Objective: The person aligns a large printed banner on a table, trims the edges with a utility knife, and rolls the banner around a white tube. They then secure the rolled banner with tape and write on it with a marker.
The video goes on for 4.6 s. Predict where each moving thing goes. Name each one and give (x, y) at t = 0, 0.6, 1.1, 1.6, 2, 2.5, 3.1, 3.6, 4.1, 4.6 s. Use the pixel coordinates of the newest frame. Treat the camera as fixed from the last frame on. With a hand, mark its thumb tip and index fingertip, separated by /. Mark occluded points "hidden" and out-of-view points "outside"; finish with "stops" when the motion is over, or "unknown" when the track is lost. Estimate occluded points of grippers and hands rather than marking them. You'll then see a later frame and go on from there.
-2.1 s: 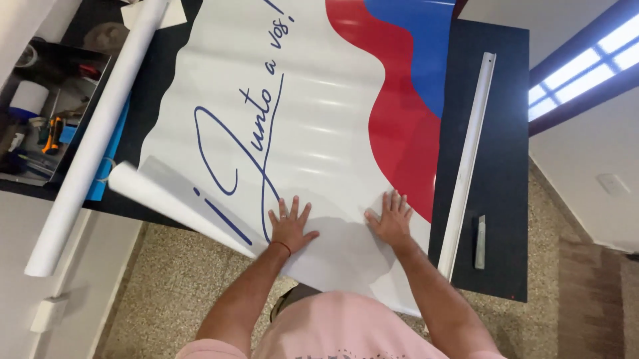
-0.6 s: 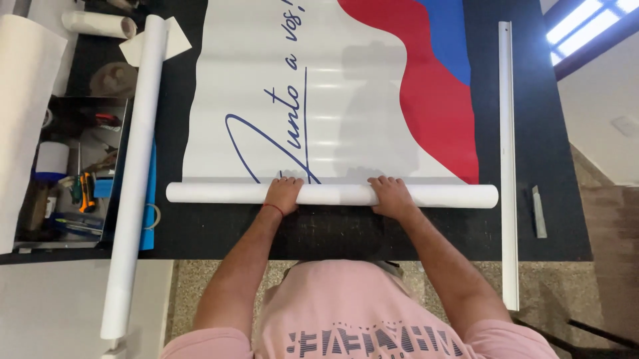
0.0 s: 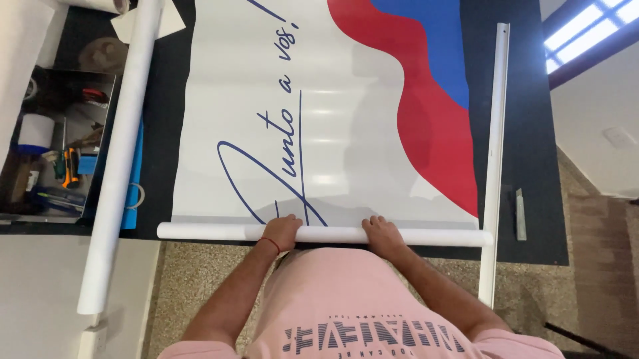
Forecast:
printed banner with white backing: (326, 150) (329, 146) (332, 126) (333, 162) (330, 152) (332, 130) (325, 179) (327, 150) (321, 180) (318, 190)
left hand: (292, 239)/(298, 226) (304, 225)/(307, 211) (328, 180)/(315, 160) (314, 235)/(315, 219) (319, 217)/(321, 205) (334, 184)/(328, 157) (320, 232)/(325, 216) (326, 212)/(329, 180) (322, 225)/(320, 199) (322, 203)/(321, 193)
right hand: (371, 244)/(366, 227) (368, 223)/(362, 209) (355, 196)/(365, 165) (359, 244)/(366, 220) (364, 223)/(367, 202) (357, 192)/(366, 163) (365, 239)/(369, 218) (367, 175)/(374, 162) (362, 223)/(372, 197) (366, 224)/(372, 201)

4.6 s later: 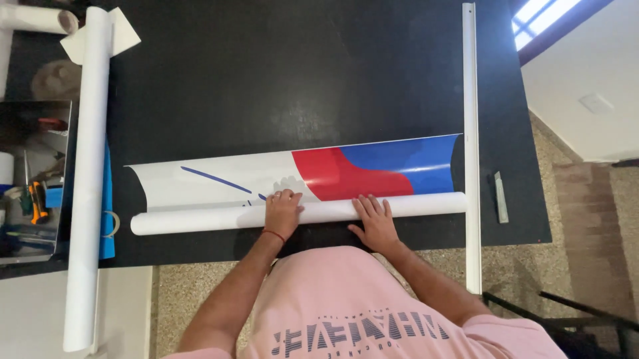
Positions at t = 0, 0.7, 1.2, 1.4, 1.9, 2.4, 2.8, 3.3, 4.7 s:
printed banner with white backing: (298, 195) (291, 161) (293, 174) (292, 184) (295, 205) (298, 210) (300, 212) (300, 215) (286, 196)
left hand: (303, 207)/(301, 198) (312, 152)/(296, 126) (313, 183)/(302, 167) (310, 193)/(309, 175) (309, 212)/(314, 197) (313, 211)/(318, 201) (198, 198)/(179, 198) (153, 223)/(146, 230) (50, 249)/(67, 241)
right hand: (349, 224)/(353, 200) (361, 225)/(365, 214) (436, 193)/(446, 188) (462, 174)/(466, 178) (450, 196)/(453, 196) (355, 224)/(365, 192) (331, 221)/(324, 197) (330, 224)/(327, 198) (353, 199)/(341, 172)

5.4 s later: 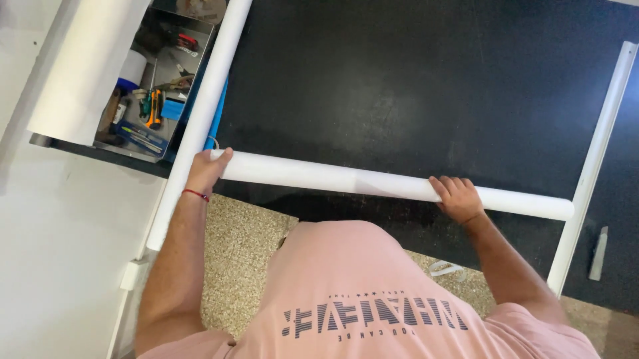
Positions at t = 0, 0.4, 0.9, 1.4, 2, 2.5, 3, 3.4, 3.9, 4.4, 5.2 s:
printed banner with white backing: (394, 186) (403, 192) (394, 199) (390, 186) (420, 82) (436, 99) (437, 96) (407, 100) (347, 164) (375, 193) (373, 192)
left hand: (230, 147)/(222, 154) (228, 159)/(224, 158) (229, 166)/(230, 168) (212, 150)/(218, 159) (208, 67)/(152, 8) (452, 145)/(440, 65) (444, 142)/(443, 71) (433, 143)/(428, 89) (351, 159)/(337, 155) (266, 165)/(266, 165) (215, 154)/(212, 150)
right hand: (432, 196)/(429, 176) (422, 210)/(425, 181) (424, 203)/(421, 189) (430, 200)/(427, 178) (417, 137)/(436, 97) (395, 130)/(406, 114) (392, 138)/(409, 110) (385, 154)/(406, 118) (371, 192)/(372, 153) (363, 202)/(355, 177) (360, 202)/(358, 185)

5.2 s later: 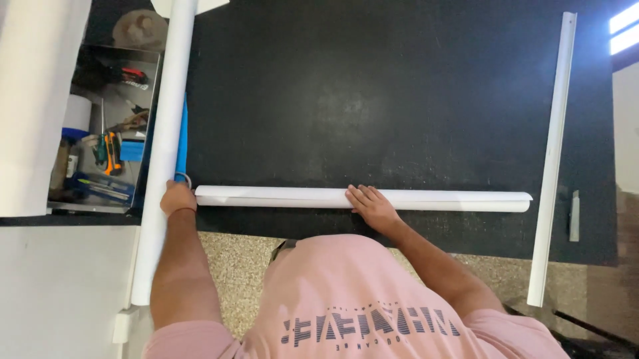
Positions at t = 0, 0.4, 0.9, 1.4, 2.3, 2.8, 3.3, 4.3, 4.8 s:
masking tape roll: (182, 182) (189, 163) (352, 183) (362, 176) (361, 173) (359, 179) (357, 183) (353, 184) (352, 181)
left hand: (190, 190)/(186, 186) (200, 168)/(197, 168) (343, 174)/(344, 175) (362, 185)/(358, 175) (364, 182)/(360, 178) (341, 184)/(341, 182) (344, 189)/(339, 179) (348, 192)/(338, 191) (347, 209)/(344, 197)

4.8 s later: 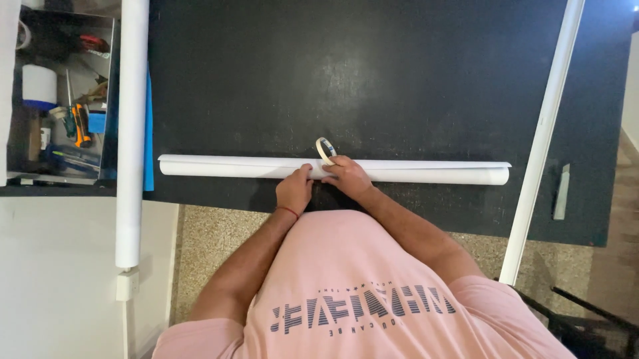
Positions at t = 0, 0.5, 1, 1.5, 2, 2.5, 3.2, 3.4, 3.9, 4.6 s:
printed banner with white backing: (334, 170) (336, 170) (304, 161) (307, 155) (307, 156) (307, 169) (304, 175) (311, 179) (331, 176) (334, 174)
masking tape roll: (326, 152) (330, 149) (260, 184) (95, 135) (99, 118) stops
purple pen: hidden hidden hidden hidden hidden hidden (267, 166) (310, 175) (353, 166) (354, 165)
long white paper roll: (132, 105) (132, 105) (132, 105) (132, 105) (131, 101) (165, 105) (145, 114) stops
left hand: (313, 181)/(311, 169) (317, 188)/(320, 163) (247, 185)/(247, 181) (77, 135)/(69, 131) (97, 137)/(82, 128) (134, 156)/(141, 158) (253, 179)/(247, 175) (291, 190)/(292, 172) (301, 179)/(307, 165) (302, 178)/(308, 163)
right hand: (323, 180)/(323, 167) (324, 177)/(323, 166) (255, 187)/(263, 183) (271, 167)/(270, 142) (276, 170)/(272, 144) (274, 180)/(271, 162) (275, 180)/(269, 163) (306, 169)/(303, 161) (335, 173)/(332, 168) (336, 174)/(335, 170)

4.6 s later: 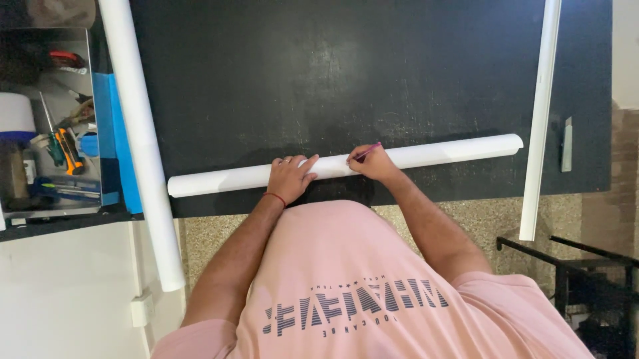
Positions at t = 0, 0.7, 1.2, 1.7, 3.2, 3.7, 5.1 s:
purple pen: (366, 152) (368, 148) (369, 147) (372, 143) (379, 138) (391, 141) (404, 199)
left hand: (315, 174)/(318, 158) (315, 173)/(318, 157) (315, 173)/(318, 157) (315, 173)/(317, 156) (315, 174)/(317, 157) (315, 174)/(317, 157) (315, 186)/(312, 156)
right hand: (349, 164)/(347, 160) (349, 162)/(348, 158) (352, 160)/(350, 157) (353, 158)/(352, 155) (359, 155)/(360, 152) (365, 150)/(365, 146) (395, 188)/(393, 182)

